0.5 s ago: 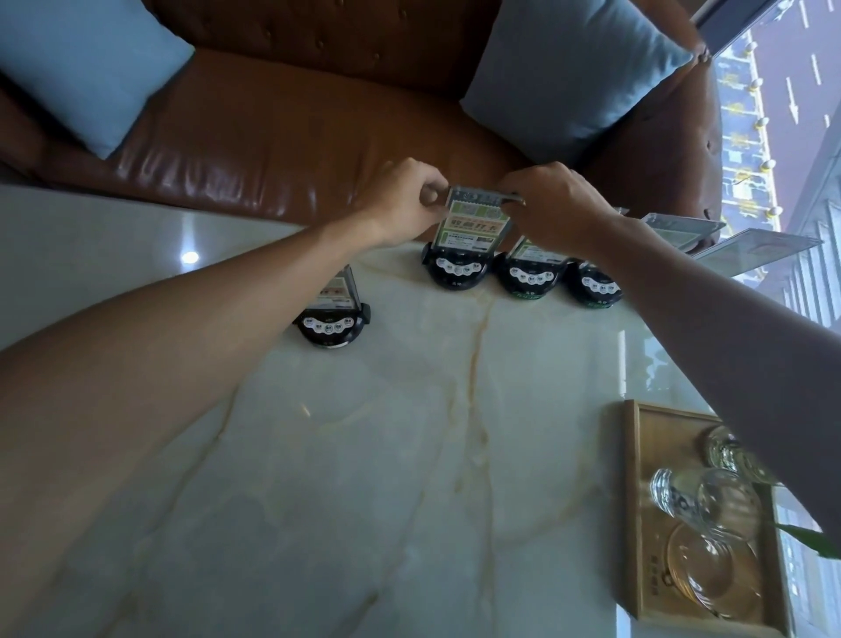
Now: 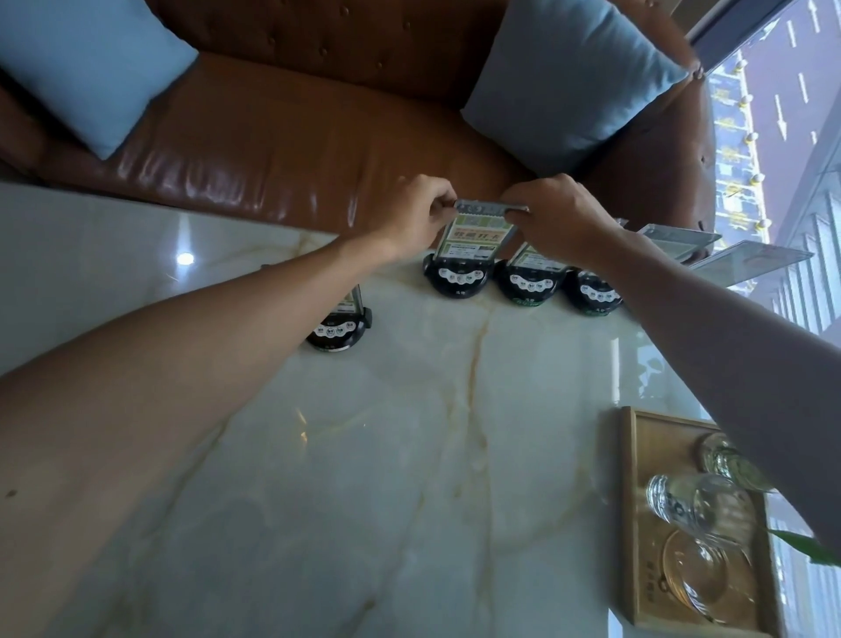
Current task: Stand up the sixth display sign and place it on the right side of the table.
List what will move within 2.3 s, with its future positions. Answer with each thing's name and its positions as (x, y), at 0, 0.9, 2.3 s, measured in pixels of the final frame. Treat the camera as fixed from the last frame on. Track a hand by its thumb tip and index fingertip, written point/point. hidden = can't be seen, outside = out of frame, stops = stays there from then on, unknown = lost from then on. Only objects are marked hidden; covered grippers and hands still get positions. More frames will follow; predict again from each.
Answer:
acrylic display sign with black base: (335, 310) (335, 310) (379, 241)
left hand: (454, 210)/(453, 218) (447, 228)/(448, 215) (347, 207)/(355, 200)
right hand: (512, 213)/(513, 218) (508, 214)/(506, 193) (415, 195)/(408, 202)

